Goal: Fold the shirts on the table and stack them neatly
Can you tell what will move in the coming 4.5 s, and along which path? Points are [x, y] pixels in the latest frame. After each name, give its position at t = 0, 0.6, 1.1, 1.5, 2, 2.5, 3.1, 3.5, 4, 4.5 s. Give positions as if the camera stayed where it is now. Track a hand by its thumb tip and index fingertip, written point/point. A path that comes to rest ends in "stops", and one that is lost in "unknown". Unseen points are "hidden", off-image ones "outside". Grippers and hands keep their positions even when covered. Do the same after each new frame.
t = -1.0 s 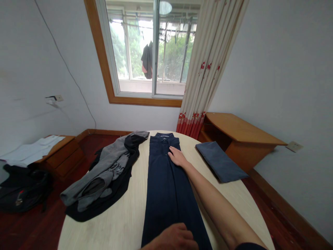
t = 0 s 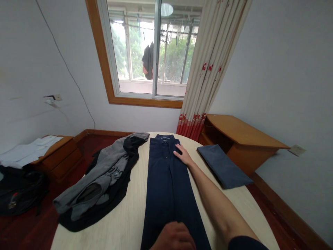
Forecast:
navy collared shirt: [168, 187] [173, 206] [173, 211] [173, 209] [174, 235] [168, 180] [173, 230] [170, 223] [171, 221] [169, 219]
left hand: outside outside/[185, 229] [147, 228]/[159, 221] [142, 236]/[155, 231] [149, 232]/[154, 232] [150, 186]/[146, 177] outside/[137, 241] [151, 178]/[146, 173] [147, 173]/[147, 172] [146, 168]/[145, 166]
right hand: [173, 151]/[175, 145] outside/[178, 224] [200, 215]/[191, 200] [200, 223]/[191, 217] [212, 237]/[207, 236] [185, 185]/[189, 184] outside [185, 182]/[184, 177] [187, 181]/[183, 177] [187, 178]/[183, 172]

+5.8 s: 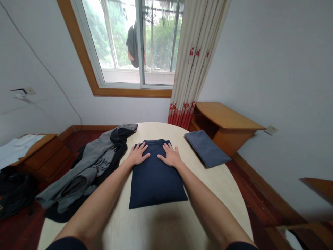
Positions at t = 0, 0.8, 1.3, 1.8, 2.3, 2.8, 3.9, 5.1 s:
navy collared shirt: [156, 175] [156, 179] [157, 177] [156, 176] [156, 167] [154, 166] [156, 166] [169, 224]
left hand: [150, 155]/[149, 146] [154, 161]/[153, 152] [143, 199]/[144, 181] [133, 211]/[137, 212] [135, 152]/[134, 156] [136, 175]/[135, 167] [151, 164]/[148, 154] [149, 184]/[149, 184]
right hand: [157, 155]/[161, 145] [158, 159]/[157, 150] [175, 183]/[174, 171] [182, 199]/[180, 200] [172, 150]/[171, 153] [171, 163]/[172, 152] [159, 158]/[161, 151] unknown

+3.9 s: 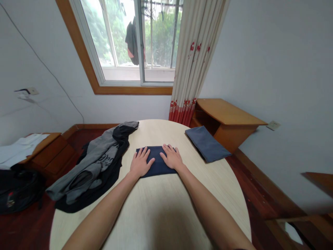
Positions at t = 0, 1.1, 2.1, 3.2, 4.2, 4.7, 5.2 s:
navy collared shirt: [157, 161] [170, 214] [208, 140] [211, 143] stops
gray printed T-shirt: [94, 162] [94, 162] [94, 162] [94, 162] [95, 159] [101, 124] [158, 172]
left hand: [152, 159]/[149, 151] [151, 177]/[151, 177] [145, 175]/[148, 178] [147, 179]/[149, 183] [83, 167]/[83, 166] [62, 115]/[70, 110] [155, 156]/[157, 155]

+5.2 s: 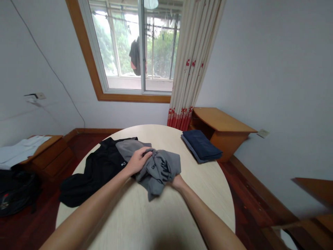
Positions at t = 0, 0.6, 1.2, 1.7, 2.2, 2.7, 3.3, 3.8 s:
gray printed T-shirt: [155, 167] [193, 164] [179, 167] [172, 168] [167, 181] [164, 172] [159, 173] [156, 175]
black garment: [100, 168] [106, 167] [110, 163] [105, 166] stops
left hand: [153, 152]/[154, 152] [131, 155]/[131, 153] [111, 149]/[108, 142] [159, 181]/[160, 175] [155, 175]/[152, 184] [140, 147]/[140, 142] [148, 180]/[148, 168] [145, 174]/[146, 177]
right hand: [160, 172]/[160, 163] [217, 154]/[213, 150] [197, 152]/[193, 154] [180, 168]/[181, 154] [181, 156]/[183, 152] [187, 154]/[184, 151] [175, 164]/[175, 157] [176, 167]/[174, 161]

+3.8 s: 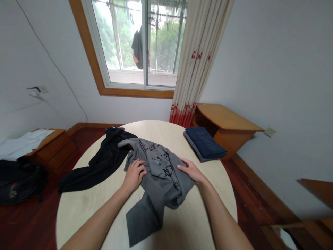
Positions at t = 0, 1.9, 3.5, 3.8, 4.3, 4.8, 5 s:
gray printed T-shirt: [157, 172] [151, 177] [156, 131] [155, 142] [154, 145] [155, 147] [155, 149]

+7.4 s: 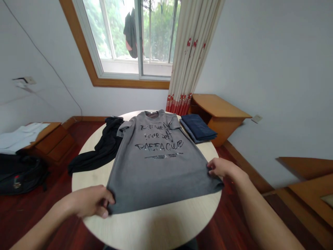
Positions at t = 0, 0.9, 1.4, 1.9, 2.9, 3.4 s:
gray printed T-shirt: [159, 156] [157, 156] [157, 153] [156, 152] [158, 148] [157, 148]
right hand: [208, 171]/[206, 169] [178, 148]/[181, 142] [171, 127]/[173, 129] [169, 119]/[167, 117] [200, 116]/[202, 113] [170, 137]/[168, 133]

